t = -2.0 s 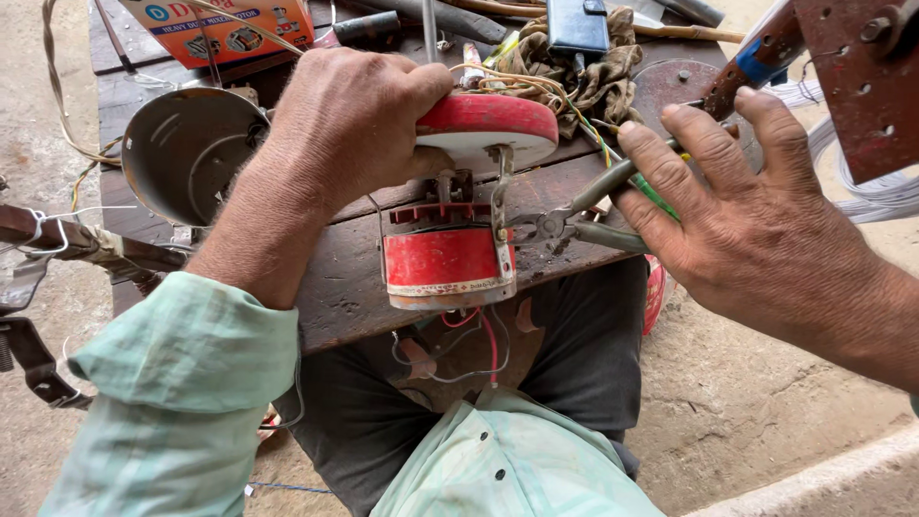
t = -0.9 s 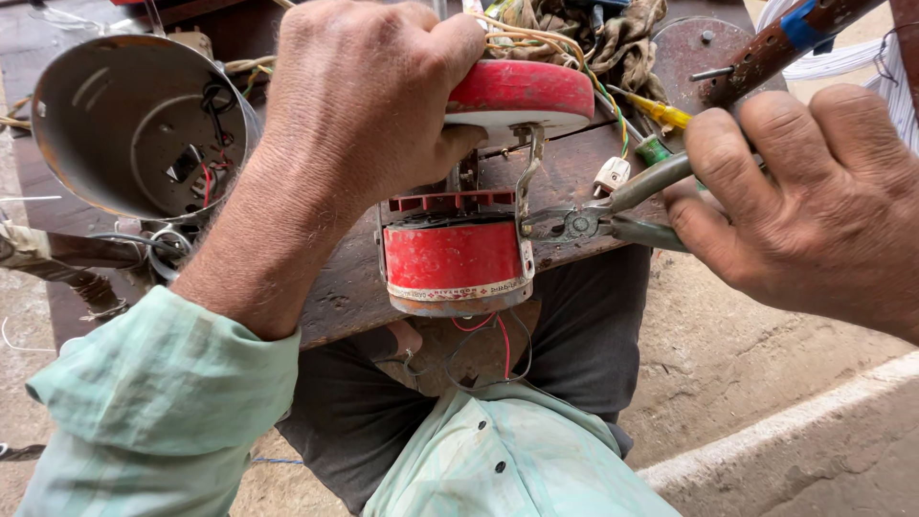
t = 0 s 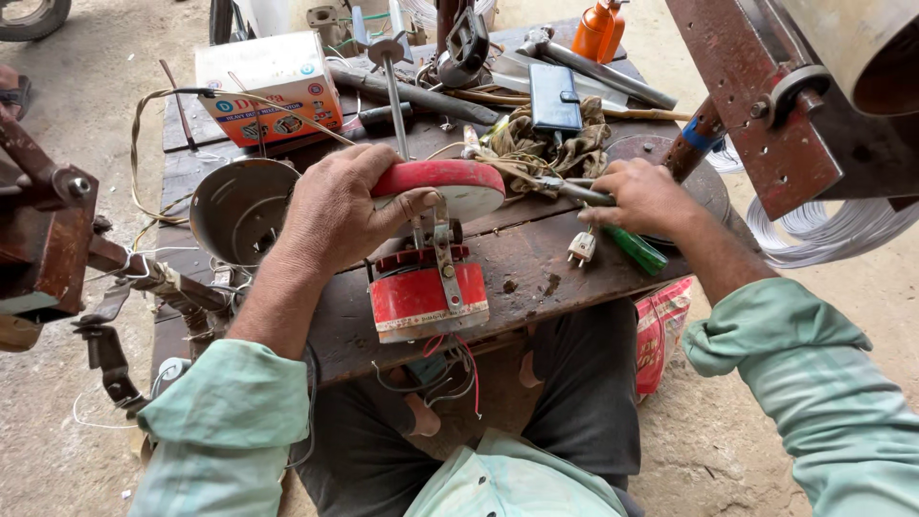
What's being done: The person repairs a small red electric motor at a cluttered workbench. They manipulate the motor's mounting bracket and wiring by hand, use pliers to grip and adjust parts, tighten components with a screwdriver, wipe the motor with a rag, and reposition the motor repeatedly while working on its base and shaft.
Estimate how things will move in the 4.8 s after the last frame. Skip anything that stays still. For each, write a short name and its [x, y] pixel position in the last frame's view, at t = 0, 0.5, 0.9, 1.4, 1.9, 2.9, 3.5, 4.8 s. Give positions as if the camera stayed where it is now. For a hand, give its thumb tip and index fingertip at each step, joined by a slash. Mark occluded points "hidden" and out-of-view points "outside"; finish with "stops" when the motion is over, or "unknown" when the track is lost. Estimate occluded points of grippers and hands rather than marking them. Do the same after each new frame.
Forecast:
red electric motor with round base and shaft: [428, 241] [425, 240] [430, 244] [423, 211] [417, 246] [409, 247] [406, 272] [401, 282]
dirty brown rag: [553, 141] [553, 141] [596, 104] [472, 248] [516, 250] [512, 269] [487, 270] [490, 260]
left hand: [438, 202]/[393, 179] [430, 207]/[389, 183] [440, 203]/[398, 176] [446, 203]/[395, 174] [405, 209]/[380, 160] [387, 213]/[354, 199] [433, 204]/[407, 162] [423, 188]/[412, 175]
right hand: [576, 214]/[591, 189] [556, 155]/[578, 125] [643, 58]/[640, 57] [460, 294]/[453, 255] [509, 288]/[507, 258] [512, 281]/[514, 264] [480, 256]/[473, 256] [494, 294]/[488, 279]

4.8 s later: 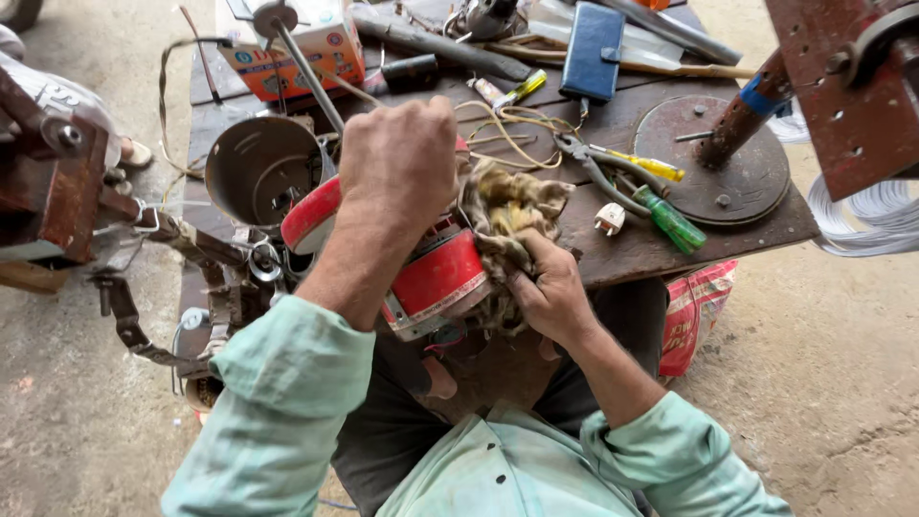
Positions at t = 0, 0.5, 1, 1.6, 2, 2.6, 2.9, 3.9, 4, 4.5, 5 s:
red electric motor with round base and shaft: [416, 247] [477, 200] [446, 223] [452, 223] [458, 218] [500, 248] [522, 262] [477, 220] [474, 217] [463, 200] [466, 198]
dirty brown rag: [510, 230] [567, 200] [518, 206] [621, 122] [593, 131] [593, 131] [593, 131] [593, 131] [593, 131] [581, 128] [591, 75]
left hand: [443, 150]/[432, 136] [490, 160]/[453, 128] [407, 205]/[384, 169] [379, 118]/[385, 119] [405, 101]/[410, 109] [438, 158]/[441, 142] [469, 210]/[475, 184] [444, 56]/[426, 67] [444, 53]/[425, 59] [431, 67]/[413, 74] [425, 58]/[431, 69]
right hand: [513, 265]/[507, 249] [539, 248]/[553, 235] [514, 249]/[519, 237] [559, 139]/[573, 104] [489, 219]/[487, 191] [588, 291]/[582, 264] [614, 302]/[607, 268] [509, 175]/[495, 170] [502, 173]/[488, 173] [580, 161]/[607, 131] [635, 29]/[642, 7]

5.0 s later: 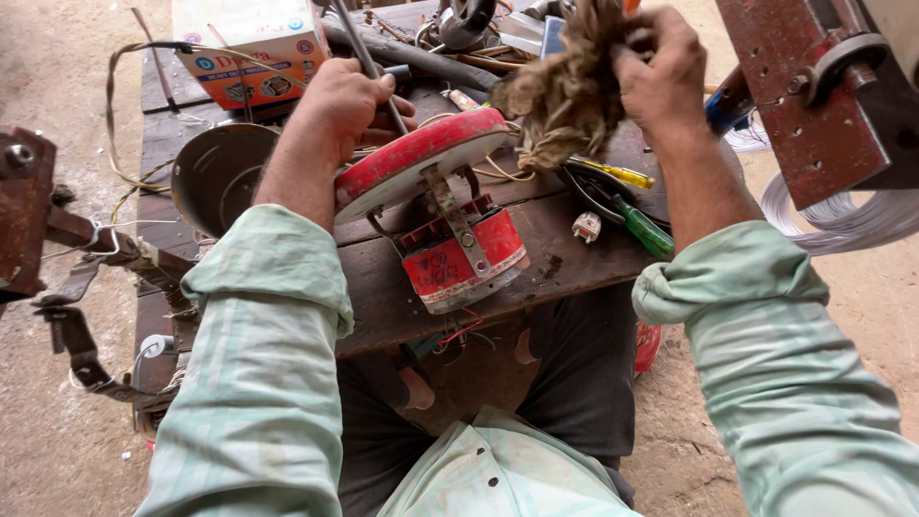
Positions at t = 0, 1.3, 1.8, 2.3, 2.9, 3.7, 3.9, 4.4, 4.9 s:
red electric motor with round base and shaft: [442, 208] [428, 212] [432, 205] [426, 202] [427, 205] [437, 209] [476, 225] [491, 253] [479, 249]
metal pliers with dark handles: hidden [560, 202] [502, 203] [485, 213] [486, 237] [514, 240] [539, 245] [584, 302] [566, 289]
left hand: [398, 68]/[403, 79] [485, 263]/[403, 215] [502, 262]/[408, 186] [497, 242]/[425, 186] [502, 254]/[436, 213] [496, 249]/[447, 225] [381, 199]/[358, 210] [508, 180]/[489, 149] [466, 174]/[457, 165]
right hand: [603, 45]/[609, 25] [584, 250]/[560, 218] [558, 232]/[514, 200] [549, 236]/[526, 189] [537, 259]/[521, 218] [558, 264]/[534, 218] [562, 277]/[535, 220] [584, 307]/[557, 252] [581, 292]/[552, 230]

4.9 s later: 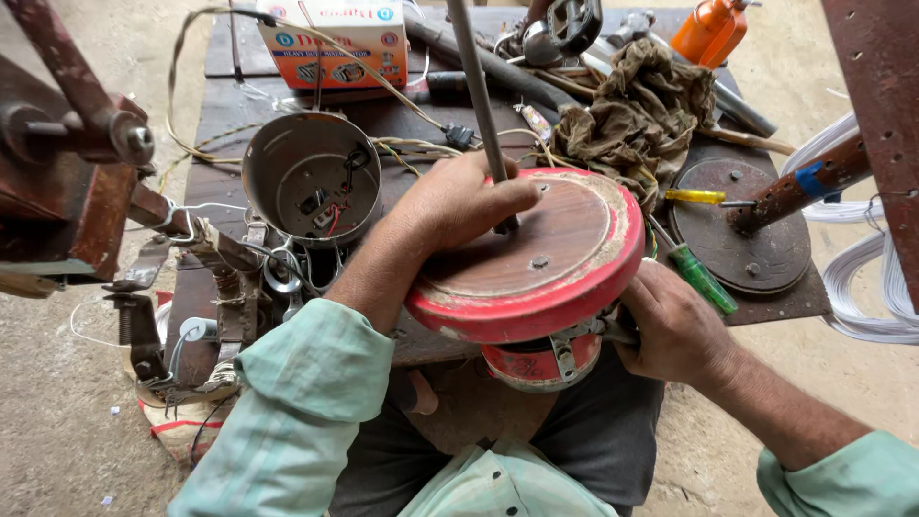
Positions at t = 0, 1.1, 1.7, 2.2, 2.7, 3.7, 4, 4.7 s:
red electric motor with round base and shaft: [528, 273] [540, 270] [542, 263] [553, 264] [555, 271] [573, 262] [566, 258] [559, 276]
metal pliers with dark handles: [610, 327] [604, 337] [617, 318] [623, 322] [633, 333] [643, 339] [647, 326] [642, 341]
left hand: [533, 196]/[517, 181] [558, 181]/[537, 175] [565, 172]/[543, 163] [569, 169]/[539, 160] [558, 179]/[546, 176] [595, 165]/[577, 158] [579, 161]/[563, 155] [554, 174]/[543, 179]
right hand: [620, 330]/[605, 265] [664, 369]/[642, 273] [662, 355]/[646, 286] [670, 351]/[646, 287] [688, 355]/[670, 304] [681, 402]/[689, 341] [669, 379]/[666, 302] [659, 381]/[653, 307]

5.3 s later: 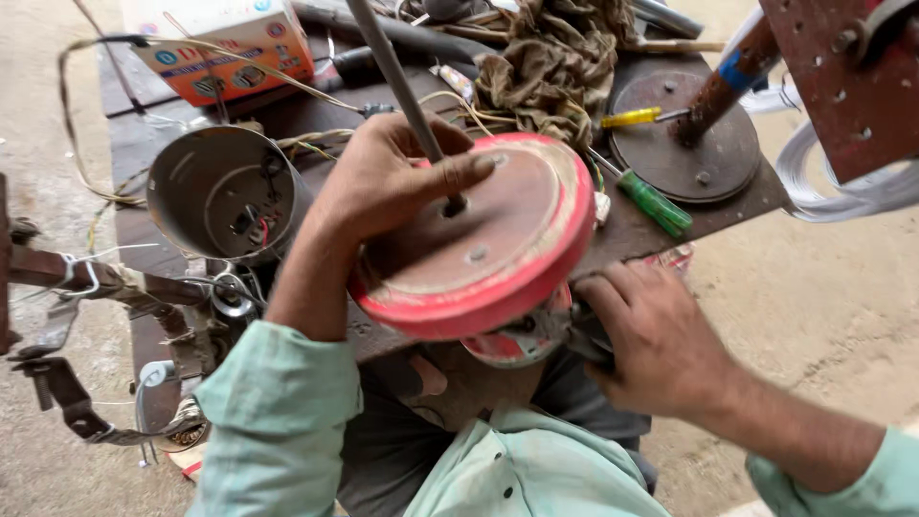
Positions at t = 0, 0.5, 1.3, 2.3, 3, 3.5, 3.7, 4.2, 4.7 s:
red electric motor with round base and shaft: [481, 251] [493, 252] [437, 230] [420, 239] [427, 247] [435, 238] [433, 241] [459, 240] [449, 218]
metal pliers with dark handles: [582, 330] [592, 365] [534, 371] [541, 280] [533, 292] [536, 286] [537, 287] [543, 291] [538, 257]
left hand: [481, 166]/[470, 159] [485, 153]/[483, 150] [414, 91]/[419, 109] [425, 106]/[435, 100] [440, 114]/[449, 108] [463, 120]/[466, 109] [457, 124]/[459, 108] [473, 111]/[484, 108] [455, 99]/[471, 95]
right hand: [596, 360]/[583, 286] [593, 391]/[589, 303] [559, 384]/[556, 349] [560, 342]/[545, 313] [571, 335]/[537, 291] [567, 319]/[545, 283] [552, 323]/[539, 281] [572, 335]/[559, 276] [565, 309]/[539, 249]

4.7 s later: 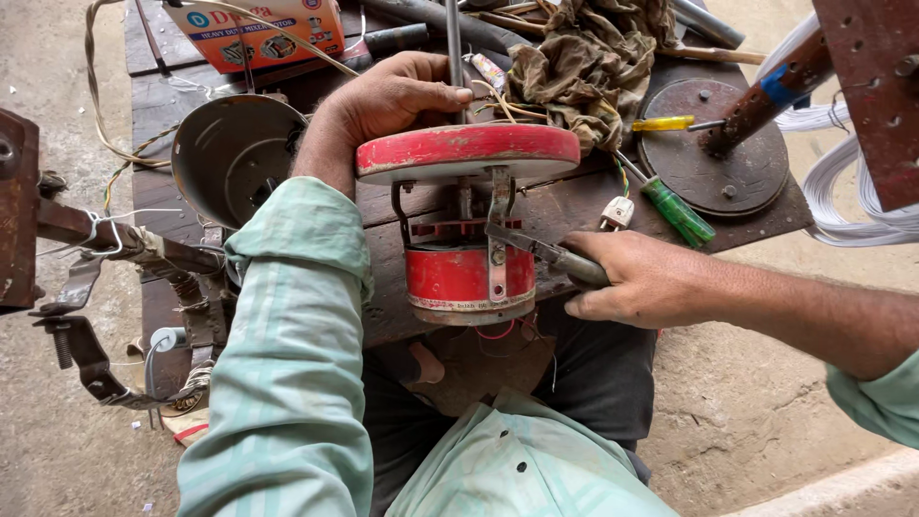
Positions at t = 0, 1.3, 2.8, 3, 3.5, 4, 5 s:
red electric motor with round base and shaft: [468, 208] [481, 217] [469, 197] [452, 213] [459, 224] [462, 217] [433, 179]
metal pliers with dark handles: [553, 256] [579, 271] [637, 187] [611, 185] [606, 181] [482, 169] [612, 142]
left hand: [486, 88]/[502, 85] [457, 185]/[401, 150] [423, 168]/[398, 123] [391, 190]/[358, 155] [407, 170]/[374, 125] [366, 163]/[348, 148] [446, 216]/[423, 183]
right hand: [576, 310]/[555, 248] [599, 300]/[578, 259] [637, 225]/[648, 210] [607, 218]/[621, 188] [547, 196]/[578, 171] [497, 177]/[521, 148] [611, 180]/[631, 136]

